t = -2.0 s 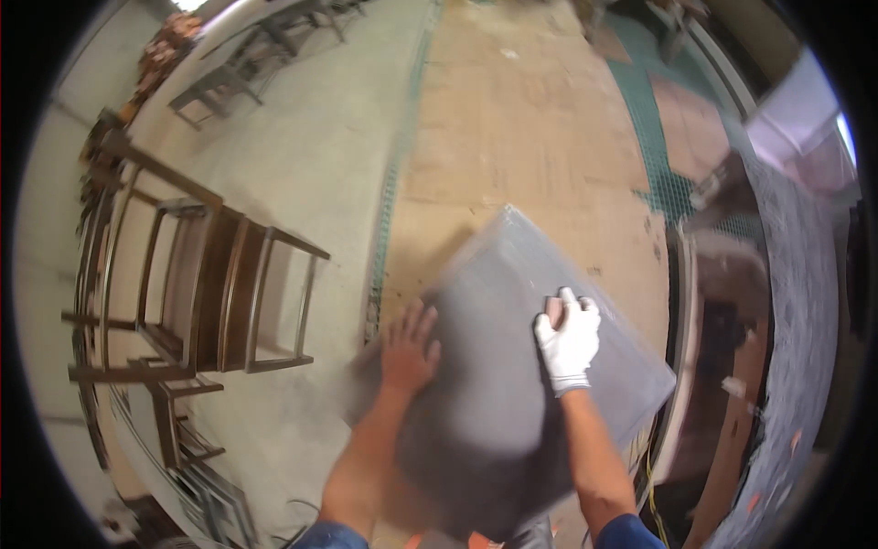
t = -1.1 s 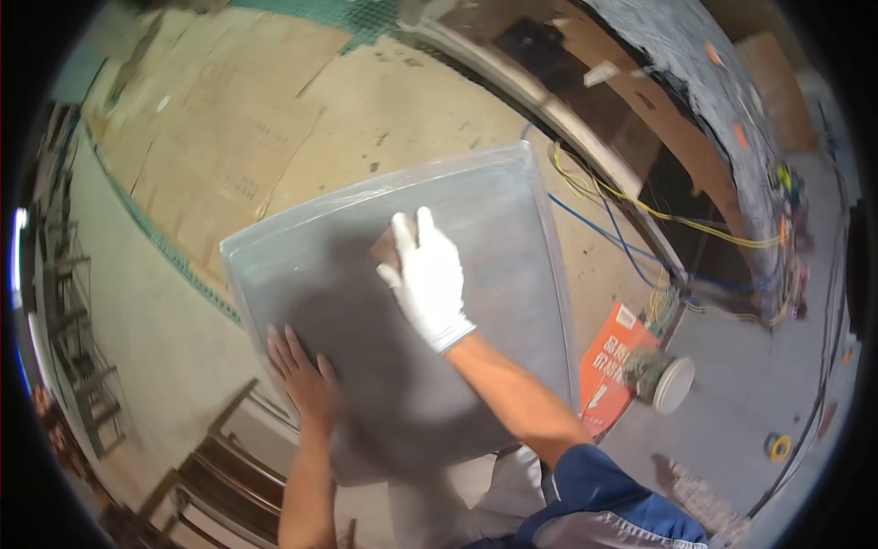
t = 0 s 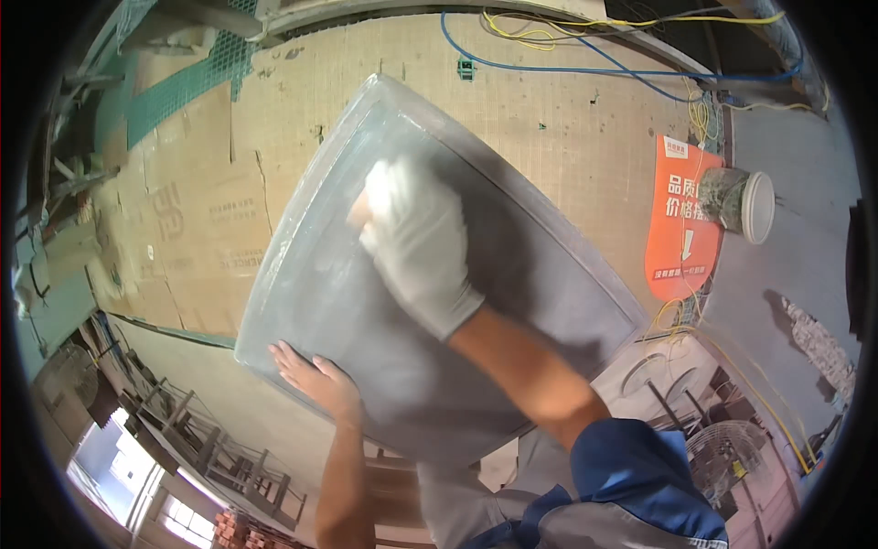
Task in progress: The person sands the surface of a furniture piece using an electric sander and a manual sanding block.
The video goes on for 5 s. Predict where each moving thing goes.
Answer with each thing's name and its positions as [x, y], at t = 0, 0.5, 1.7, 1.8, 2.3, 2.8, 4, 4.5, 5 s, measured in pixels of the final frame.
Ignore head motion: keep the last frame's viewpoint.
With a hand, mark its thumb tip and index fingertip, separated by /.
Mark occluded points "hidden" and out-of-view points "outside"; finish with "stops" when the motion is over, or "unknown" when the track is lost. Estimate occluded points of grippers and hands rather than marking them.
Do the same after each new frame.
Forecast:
brown sanding block: [373, 206] [367, 268] [445, 288] [437, 295] [405, 338] [517, 260] [464, 380] [559, 320] [557, 301]
left hand: [315, 360]/[279, 344] [376, 329]/[364, 283] [462, 277]/[477, 258] [451, 294]/[467, 276] [411, 367]/[417, 336] [519, 275]/[515, 249] [474, 395]/[477, 365] [559, 335]/[560, 311] [335, 359]/[298, 341]
right hand: [369, 227]/[377, 179] [375, 285]/[368, 245] [448, 296]/[457, 270] [433, 316]/[438, 286] [400, 364]/[409, 327] [497, 304]/[508, 273] [464, 396]/[460, 373] [568, 341]/[557, 312] [543, 331]/[557, 291]

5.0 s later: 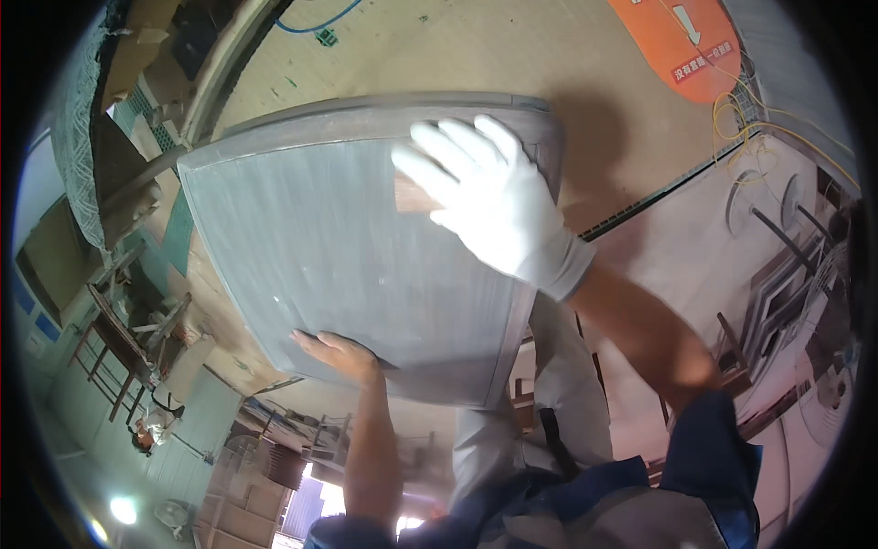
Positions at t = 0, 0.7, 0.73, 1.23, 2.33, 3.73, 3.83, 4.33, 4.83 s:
brown sanding block: [425, 187] [442, 279] [445, 276] [467, 170] [500, 209] [480, 322] [482, 332] [470, 371] [463, 312]
left hand: [318, 336]/[294, 334] [323, 328]/[297, 325] [323, 326]/[297, 324] [324, 317]/[299, 313] [344, 339]/[315, 323] [345, 334]/[316, 319] [344, 334]/[315, 319] [340, 331]/[314, 317] [335, 333]/[310, 322]
right hand: [439, 228]/[405, 179] [453, 271]/[425, 242] [456, 297]/[427, 274] [464, 201]/[460, 147] [476, 215]/[510, 178] [472, 328]/[486, 306] [470, 337]/[494, 312] [461, 378]/[465, 353] [459, 324]/[451, 298]

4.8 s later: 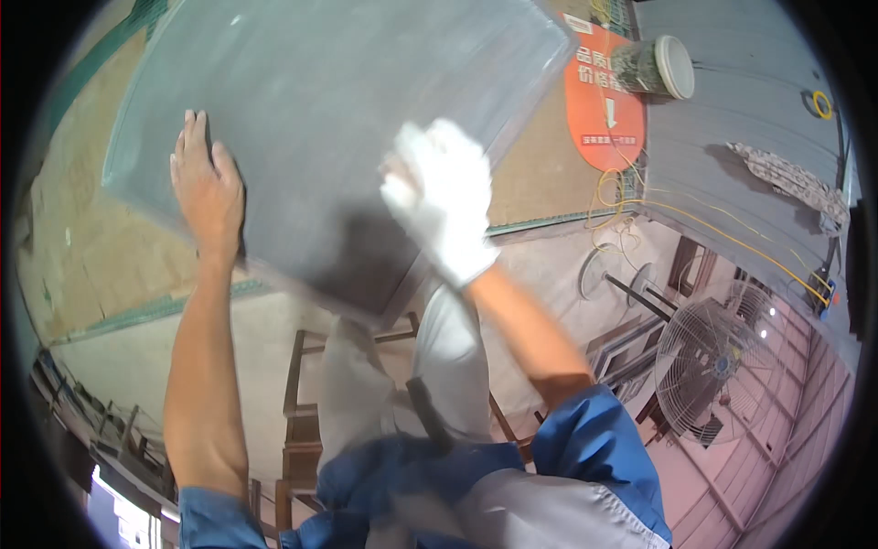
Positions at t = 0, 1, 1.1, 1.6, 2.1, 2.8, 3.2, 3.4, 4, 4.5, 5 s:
brown sanding block: [407, 165] [358, 264] [370, 222] [480, 98] [536, 26] [387, 270] [398, 250] [396, 259] [328, 262] [321, 246] [364, 151]
left hand: [217, 146]/[200, 113] [188, 191]/[190, 205] [180, 204]/[185, 217] [183, 205]/[187, 213] [180, 232]/[182, 240] [269, 263]/[267, 245] [265, 258]/[260, 238] [267, 259]/[267, 234] [269, 260]/[273, 235] [264, 259]/[290, 233] [193, 240]/[208, 238]
right hand: [393, 182]/[402, 144] [348, 272]/[350, 247] [361, 229]/[370, 193] [453, 102]/[468, 73] [531, 38]/[527, 10] [412, 292]/[381, 294] [411, 276]/[379, 276] [413, 273]/[382, 266] [327, 276]/[325, 259] [321, 259]/[321, 251] [355, 158]/[367, 149]

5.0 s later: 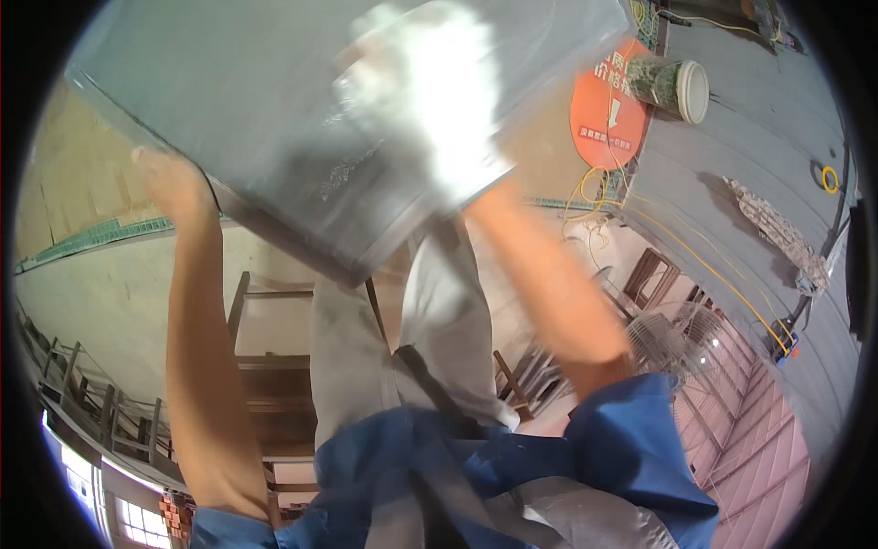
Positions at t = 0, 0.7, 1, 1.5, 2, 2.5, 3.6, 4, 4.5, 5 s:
brown sanding block: [377, 62] outside [321, 56] [279, 78] [238, 122] [242, 119] [405, 60] outside [226, 79] [285, 17]
left hand: [142, 145]/[161, 147] [139, 142]/[165, 138] [142, 153]/[173, 118] [156, 114]/[188, 104] [244, 171]/[234, 156] [234, 222]/[251, 212] [312, 249]/[323, 223] [331, 235]/[332, 259] [330, 224]/[323, 252] [347, 236]/[338, 257]
right hand: [364, 67]/[381, 61] outside [316, 72]/[324, 54] [243, 83]/[266, 70] [225, 140]/[242, 117] [248, 143]/[240, 125] [430, 75]/[367, 77] outside [252, 76]/[190, 97] [333, 23]/[238, 60]

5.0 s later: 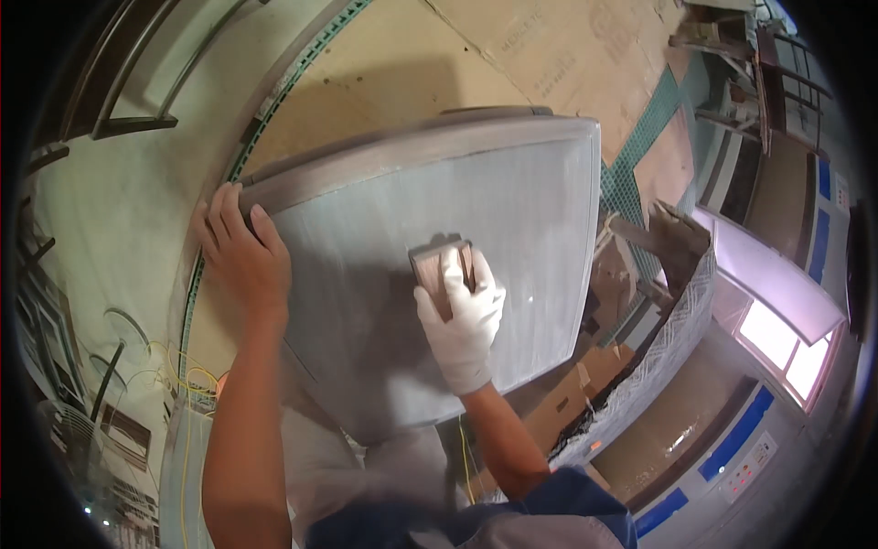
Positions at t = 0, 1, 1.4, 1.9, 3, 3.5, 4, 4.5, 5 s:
brown sanding block: [443, 272] [437, 352] [447, 342] [483, 259] [481, 369] [499, 349] [502, 221] [513, 167] [536, 157]
left hand: [250, 207]/[234, 185] [254, 176]/[232, 162] [248, 180]/[228, 166] [257, 189]/[235, 172] [257, 175]/[235, 164] [261, 178]/[239, 164] [249, 198]/[227, 181] stops
right hand: [418, 285]/[441, 236] [428, 362]/[436, 340] [432, 359]/[448, 325] [465, 278]/[486, 237] [467, 372]/[480, 347] [483, 363]/[501, 333] [487, 234]/[512, 195] [495, 184]/[524, 141] [517, 163]/[542, 130]

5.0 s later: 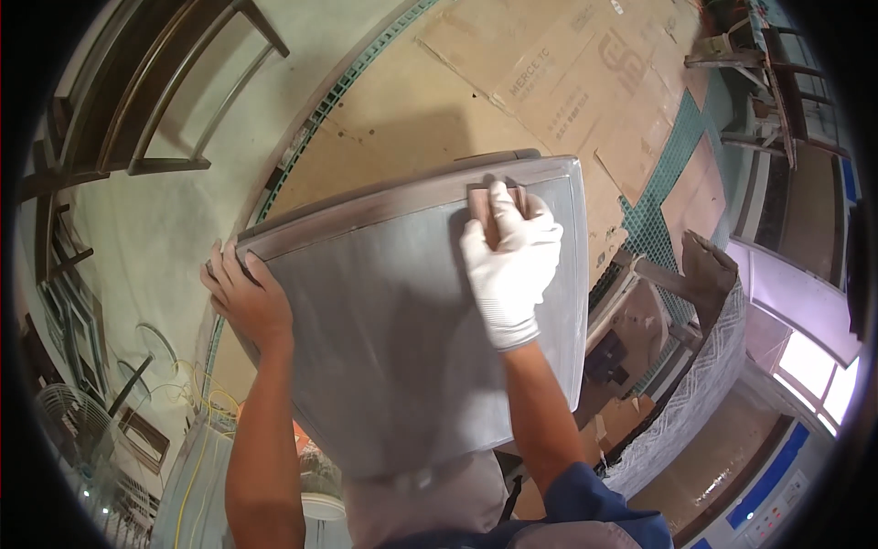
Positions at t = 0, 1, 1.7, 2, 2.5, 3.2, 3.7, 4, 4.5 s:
brown sanding block: [497, 211] [502, 212] [453, 256] [449, 266] [412, 264] [413, 251] [478, 213] [495, 196] [522, 268]
left hand: [246, 256]/[230, 239] [241, 260]/[225, 242] [246, 256]/[228, 240] [246, 258]/[225, 242] [247, 250]/[226, 233] [248, 253]/[226, 238] [370, 306]/[334, 274] stops
right hand: [478, 219]/[500, 182] [519, 211]/[532, 179] [439, 263]/[456, 214] [433, 272]/[444, 227] [396, 279]/[407, 237] [400, 279]/[421, 228] [465, 230]/[486, 191] [482, 203]/[506, 173] [504, 278]/[523, 242]

